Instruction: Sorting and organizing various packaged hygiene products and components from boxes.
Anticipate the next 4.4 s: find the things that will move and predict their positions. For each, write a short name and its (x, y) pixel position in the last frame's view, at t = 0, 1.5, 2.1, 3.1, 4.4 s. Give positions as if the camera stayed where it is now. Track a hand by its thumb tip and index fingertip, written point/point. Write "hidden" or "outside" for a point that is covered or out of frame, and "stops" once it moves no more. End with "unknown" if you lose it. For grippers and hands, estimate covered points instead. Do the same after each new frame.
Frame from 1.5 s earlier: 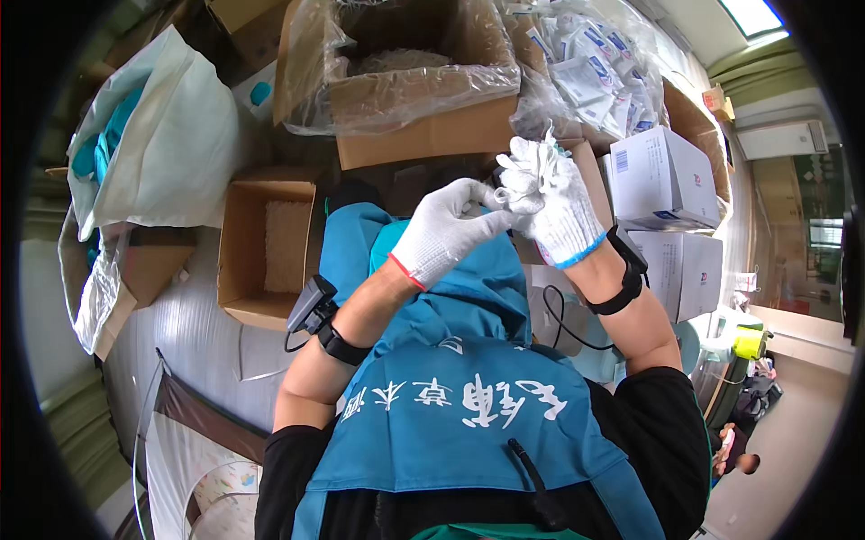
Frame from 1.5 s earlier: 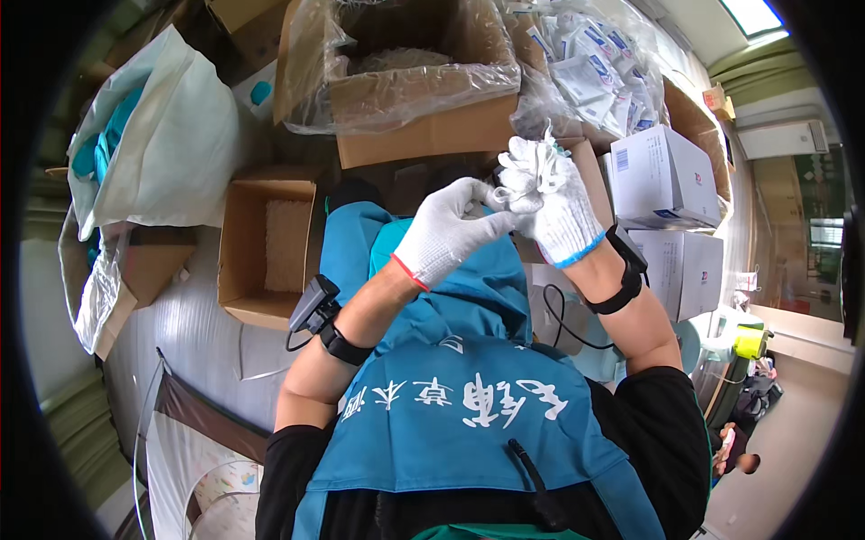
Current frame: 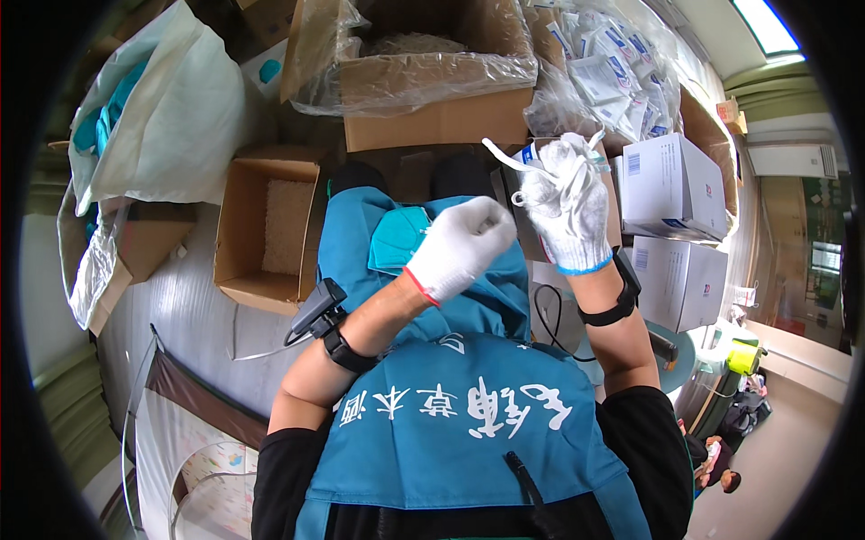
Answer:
bundle of white elastic straps: (557, 175) (593, 193) (584, 177) (573, 172) hidden
left hand: (510, 221)/(504, 234) (318, 217)/(302, 244) (358, 222)/(352, 251) (370, 218)/(404, 212) (259, 235)/(280, 223)
right hand: (529, 171)/(538, 170) (594, 193)/(597, 201) (616, 162)/(605, 178) (615, 123)/(603, 152) (476, 87)/(475, 91)

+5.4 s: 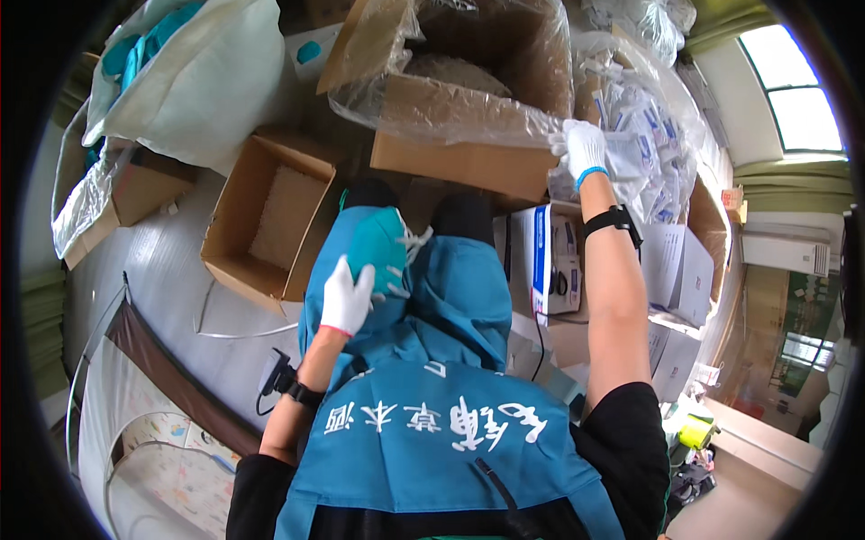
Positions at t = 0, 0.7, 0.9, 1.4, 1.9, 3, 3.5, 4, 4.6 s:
stack of teal face masks: (380, 248) (422, 241) (423, 280) (465, 187) (430, 151) (407, 193) (384, 169) (350, 241) (332, 238)
left hand: (376, 266)/(372, 264) (385, 256)/(386, 229) (389, 276)/(385, 266) (430, 176)/(426, 166) (394, 130)/(398, 125) (357, 200)/(381, 199) (344, 158)/(349, 146) (322, 195)/(325, 207) (311, 210)/(314, 220)
right hand: (566, 116)/(563, 126) (456, 207)/(445, 192) (523, 164)/(511, 154) (536, 177)/(492, 158) (424, 191)/(415, 176) (434, 212)/(430, 198) (397, 211)/(382, 229) (361, 281)/(368, 306) (435, 335)/(435, 346)

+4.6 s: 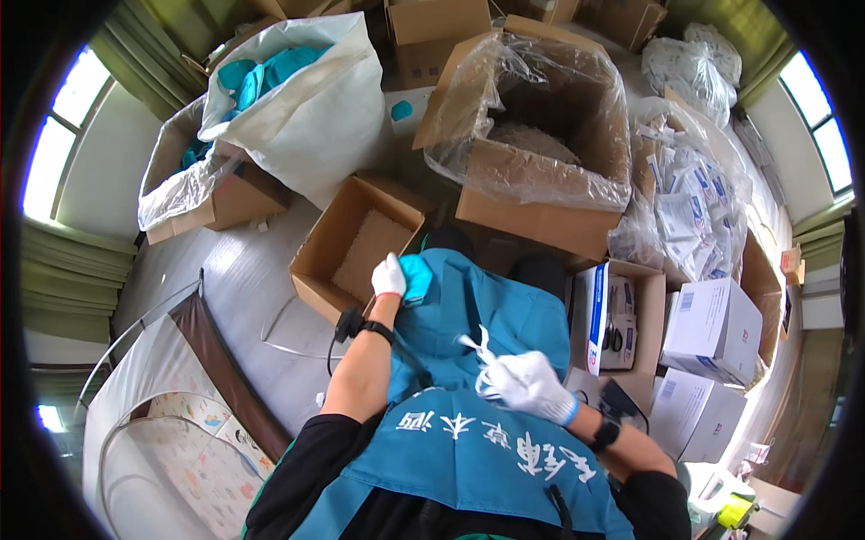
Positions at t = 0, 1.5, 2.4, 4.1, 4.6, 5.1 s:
bundle of white elastic straps: (482, 358) (572, 285) (567, 294) (566, 278) (565, 278) (574, 273)
left hand: (400, 251)/(401, 261) (519, 243)/(540, 262) (535, 284)/(537, 290) (528, 288)/(530, 289) (504, 293)/(517, 289) (554, 285)/(549, 299)
right hand: (495, 364)/(493, 376) (608, 223)/(615, 261) (610, 239)/(600, 262) (602, 229)/(589, 240) (602, 232)/(590, 243) (618, 243)/(608, 251)

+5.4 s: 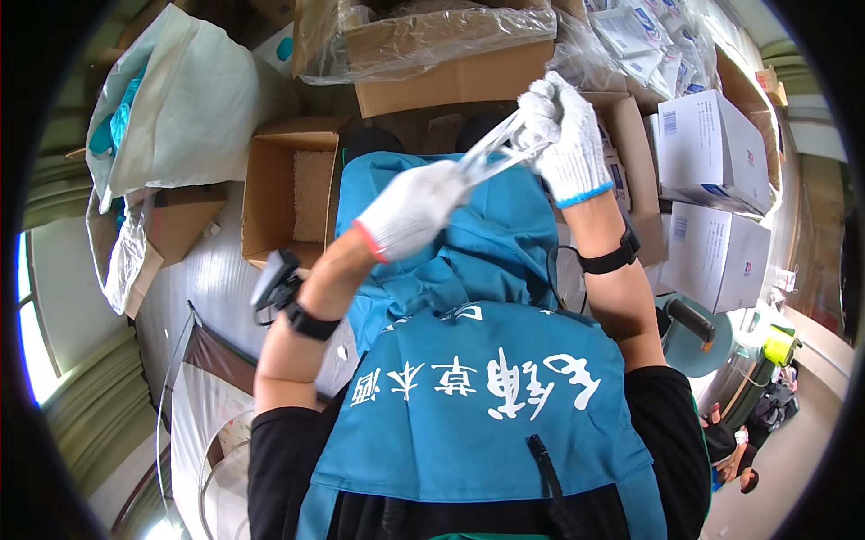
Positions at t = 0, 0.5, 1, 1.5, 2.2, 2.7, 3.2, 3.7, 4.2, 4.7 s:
bundle of white elastic straps: (503, 144) (408, 196) (452, 258) (476, 341) (372, 202) (403, 220) (421, 288) (412, 172) (388, 205) (436, 208)
left hand: (465, 192)/(456, 200) (401, 196)/(391, 202) (451, 291)/(445, 290) (429, 386)/(421, 369) (360, 192)/(378, 226) (389, 208)/(400, 236) (343, 318)/(332, 329) (288, 203)/(281, 195) (370, 180)/(374, 185) (421, 243)/(430, 236)
right hand: (553, 75)/(554, 96) (428, 149)/(426, 107) (454, 272)/(485, 274) (490, 375)/(544, 366) (353, 175)/(369, 194) (373, 203)/(394, 207) (448, 267)/(467, 291) (392, 123)/(394, 153) (362, 166)/(381, 181) (430, 233)/(439, 222)

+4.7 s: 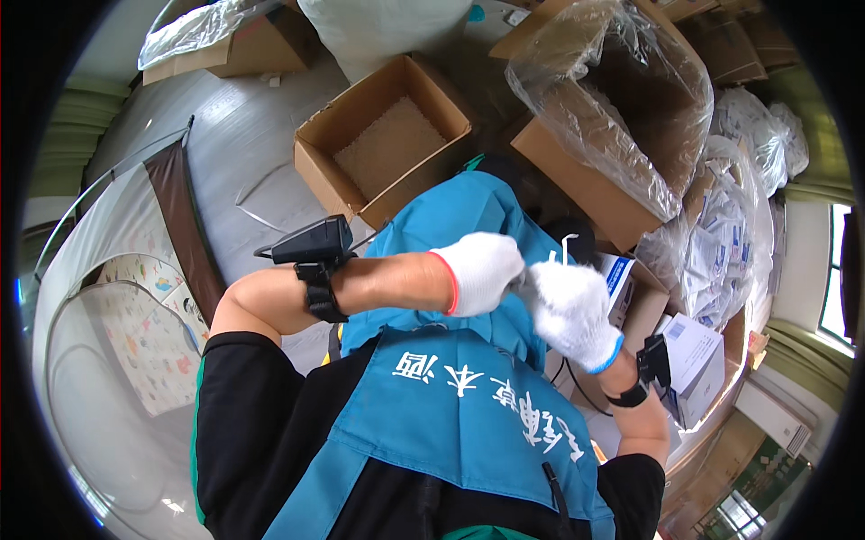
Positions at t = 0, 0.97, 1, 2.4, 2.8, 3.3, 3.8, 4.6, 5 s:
bundle of white elastic straps: (538, 274) (632, 261) (625, 258) hidden hidden hidden hidden hidden hidden
white mask packets: hidden hidden hidden (612, 283) (615, 285) (638, 323) (587, 306) (753, 377) (553, 272)
left hand: (499, 285)/(505, 284) (368, 130)/(370, 116) (362, 139)/(358, 120) (420, 218)/(423, 211) (430, 230)/(431, 223) (520, 264)/(534, 221) (551, 301)/(577, 295) (489, 165)/(505, 158) (529, 239)/(544, 196)
right hand: (524, 289)/(538, 288) (651, 254)/(652, 242) (668, 235)/(664, 223) (601, 304)/(611, 303) (609, 318)/(609, 311) (658, 335)/(662, 343) (639, 315)/(635, 319) (643, 304)/(654, 289) (597, 281)/(602, 287)

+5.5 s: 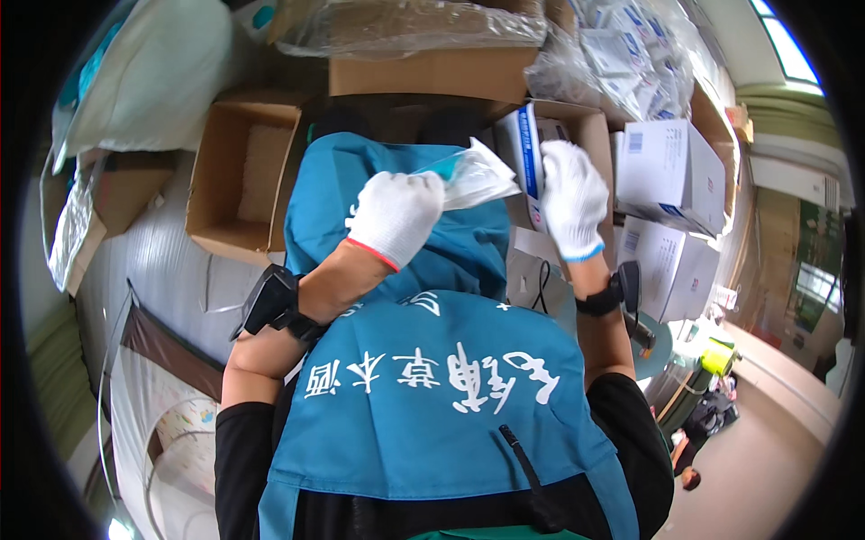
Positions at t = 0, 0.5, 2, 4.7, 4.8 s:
white mask packets: (466, 177) (467, 176) (435, 201) (399, 133) (411, 126)
black-handled scissors: hidden hidden (508, 243) (579, 186) (579, 186)
left hand: (424, 197)/(424, 187) (431, 195)/(428, 192) (440, 191)/(438, 181) (320, 80)/(353, 86) (333, 77)/(367, 80)
right hand: (554, 165)/(548, 152) (545, 185)/(552, 169) (510, 241)/(500, 231) (492, 122)/(484, 106) (487, 123)/(492, 95)

